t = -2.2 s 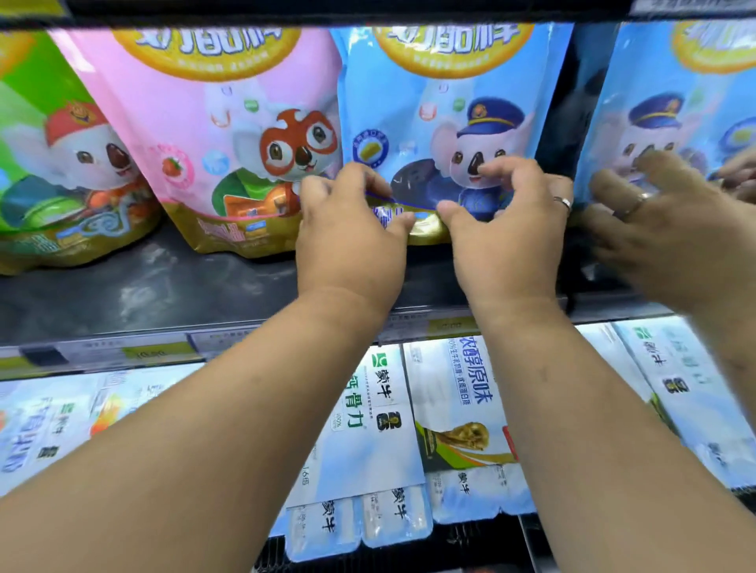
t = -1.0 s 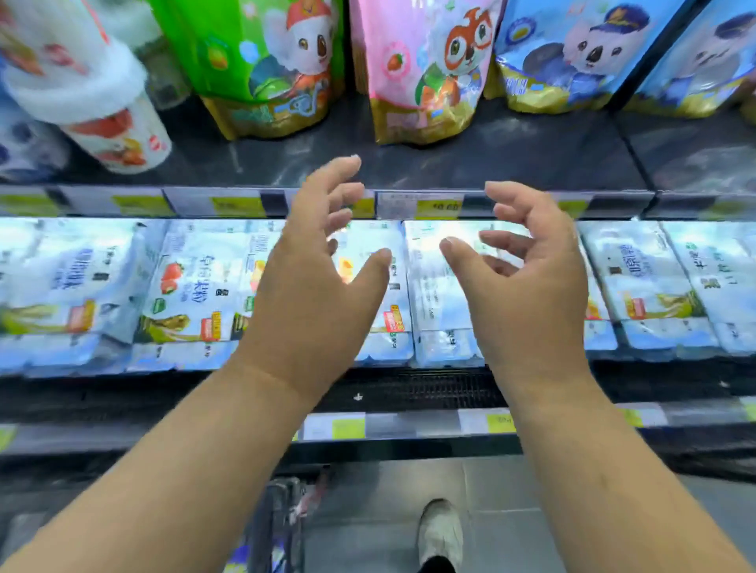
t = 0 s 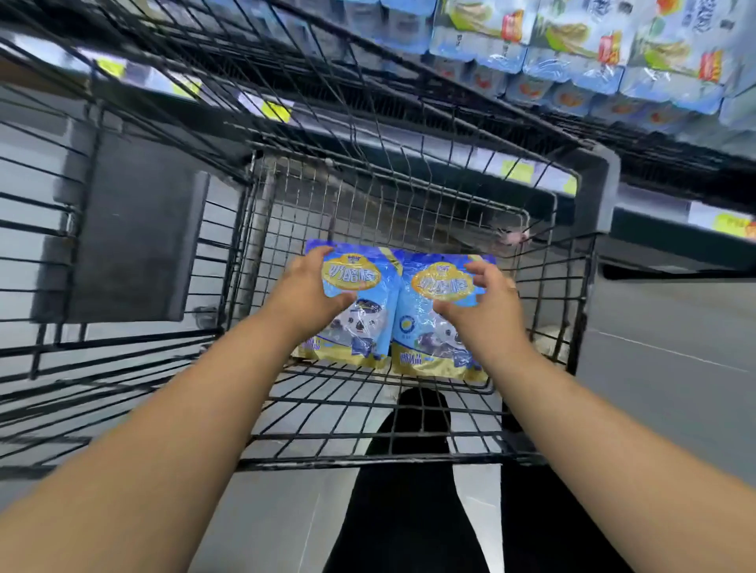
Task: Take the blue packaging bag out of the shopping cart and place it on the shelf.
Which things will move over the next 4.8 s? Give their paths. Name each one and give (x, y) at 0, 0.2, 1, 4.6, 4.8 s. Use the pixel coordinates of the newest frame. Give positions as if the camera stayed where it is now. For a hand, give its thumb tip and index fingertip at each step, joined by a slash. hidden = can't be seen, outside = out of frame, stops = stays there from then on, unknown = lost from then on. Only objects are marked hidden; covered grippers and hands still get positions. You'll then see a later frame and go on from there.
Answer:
blue koala cheese stick bag: (350, 305) (348, 302) (369, 290) outside outside
blue koala cheese stick bag: (441, 315) (442, 315) (447, 313) outside outside
left hand: (352, 294)/(326, 249) (336, 320)/(299, 279) (357, 314)/(351, 292) outside outside
right hand: (434, 306)/(465, 268) (436, 330)/(486, 285) (436, 328)/(449, 316) outside outside

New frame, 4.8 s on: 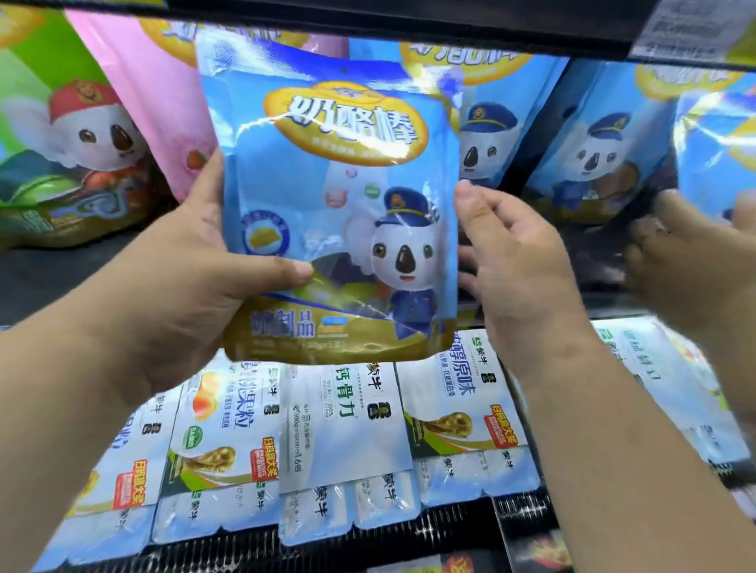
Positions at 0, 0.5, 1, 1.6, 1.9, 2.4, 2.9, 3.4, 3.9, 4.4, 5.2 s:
blue koala cheese stick bag: (337, 201) (453, 140) (455, 130) (458, 122) (460, 119) (463, 122) (457, 127) (424, 155) (424, 155) (424, 155) (463, 123)
pink cheese stick bag: (159, 94) (159, 94) (159, 94) (218, 107) (221, 110) (239, 103) (248, 114) (256, 129) (256, 129) (253, 117) (250, 112)
green koala cheese stick bag: (65, 130) (65, 130) (65, 130) (65, 130) (65, 130) (65, 130) (65, 130) (65, 130) (50, 116) (37, 105) (42, 113)
left hand: (318, 283)/(312, 156) (418, 183)/(355, 105) (414, 217)/(400, 166) (288, 205)/(250, 129) (287, 197)/(225, 94) (305, 180)/(251, 92) (282, 188)/(230, 93) (70, 212)/outside (62, 190)/outside (77, 196)/outside (267, 211)/(234, 161)
right hand: (446, 195)/(447, 192) (474, 187)/(567, 117) (445, 222)/(474, 172) (400, 201)/(438, 127) (406, 188)/(444, 126) (389, 176)/(448, 93) (378, 182)/(434, 90) (118, 249)/(166, 157) (74, 183)/(94, 91) (172, 186)/(195, 169) (404, 189)/(424, 185)

